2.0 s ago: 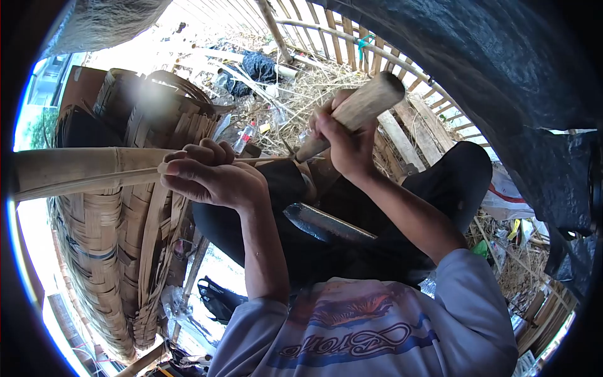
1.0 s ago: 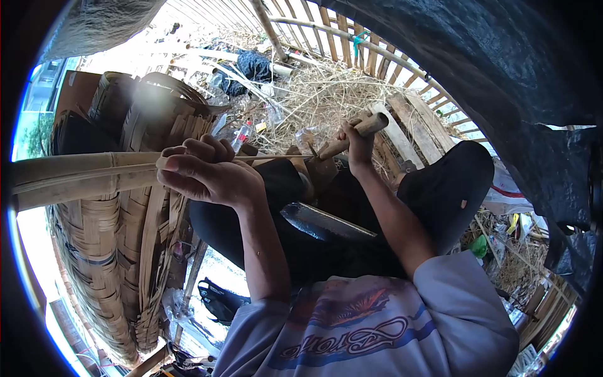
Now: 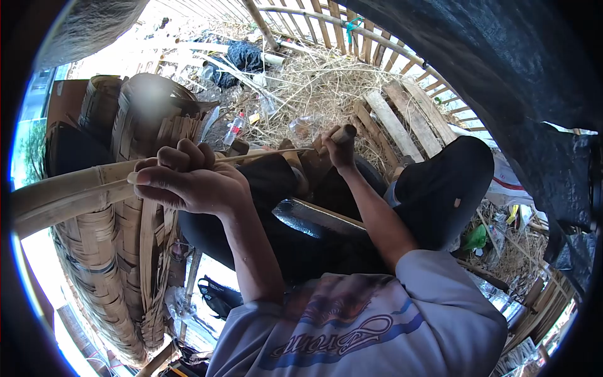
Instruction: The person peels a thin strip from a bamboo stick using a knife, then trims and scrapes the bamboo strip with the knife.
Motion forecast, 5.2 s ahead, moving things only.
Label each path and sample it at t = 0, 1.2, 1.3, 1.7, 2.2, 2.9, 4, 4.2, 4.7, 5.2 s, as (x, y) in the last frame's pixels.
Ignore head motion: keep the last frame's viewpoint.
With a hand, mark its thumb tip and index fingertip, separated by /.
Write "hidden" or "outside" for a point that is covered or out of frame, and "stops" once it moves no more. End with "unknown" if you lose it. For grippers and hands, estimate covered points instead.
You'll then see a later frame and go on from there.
wooden-handled carving knife: (334, 141) (330, 138) (330, 132) (331, 134) (331, 130) (332, 135) (336, 125) (329, 130) (329, 124) (356, 134)
thin bamboo strip: (179, 166) (168, 169) (165, 168) (167, 170) (170, 169) (174, 159) (190, 159) stops
left hand: (136, 171)/(160, 172) (131, 166)/(140, 164) (128, 172)/(137, 167) (128, 174)/(137, 169) (131, 172)/(143, 168) (130, 165)/(169, 167) (136, 152)/(174, 169) (144, 144)/(176, 169) (147, 136)/(176, 166) (145, 141)/(178, 165)
right hand: (323, 135)/(326, 137) (321, 130)/(323, 132) (322, 126)/(325, 129) (324, 129)/(325, 131) (325, 123)/(326, 126) (322, 133)/(324, 134) (327, 118)/(331, 119) (319, 128)/(324, 128) (314, 117)/(319, 119) (360, 104)/(361, 117)

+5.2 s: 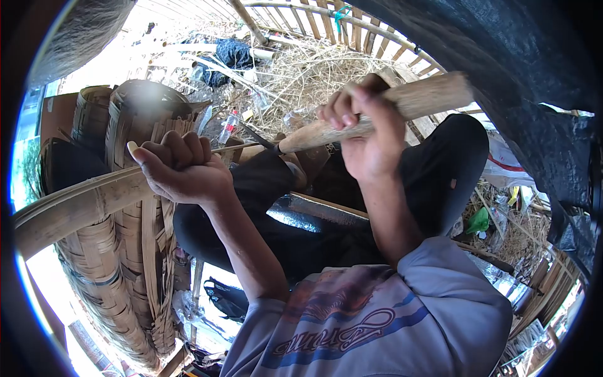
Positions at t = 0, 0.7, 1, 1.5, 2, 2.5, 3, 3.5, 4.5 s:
wooden-handled carving knife: (351, 123) (331, 156) (314, 170) (316, 153) (323, 141) (327, 136) (353, 150) (372, 209) (364, 181)
thin bamboo strip: (179, 158) (172, 162) (170, 162) (165, 168) (166, 170) (159, 171) (151, 173) (150, 163) (154, 161)
left hand: (133, 149)/(168, 170) (125, 157)/(163, 169) (125, 160)/(163, 171) (126, 164)/(164, 174) (123, 167)/(165, 180) (125, 196)/(165, 176) (133, 186)/(167, 163) (143, 171)/(178, 143) (146, 162)/(176, 138)
right hand: (353, 91)/(354, 105) (298, 151)/(315, 152) (283, 174)/(299, 175) (294, 152)/(304, 154) (305, 140)/(312, 141) (312, 139)/(317, 139) (333, 136)/(346, 135) (443, 187)/(427, 179) (399, 160)/(402, 154)

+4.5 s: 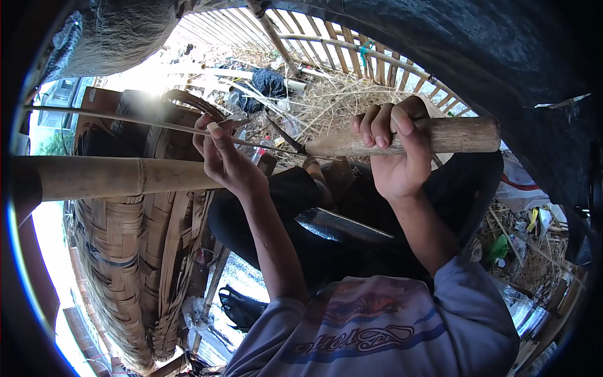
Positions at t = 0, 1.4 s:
wooden-handled carving knife: (373, 140) (395, 131)
thin bamboo strip: (215, 135) (241, 86)
left hand: (210, 131)/(234, 123) (305, 128)/(303, 128)
right hand: (393, 122)/(398, 123) (401, 103)/(408, 107)

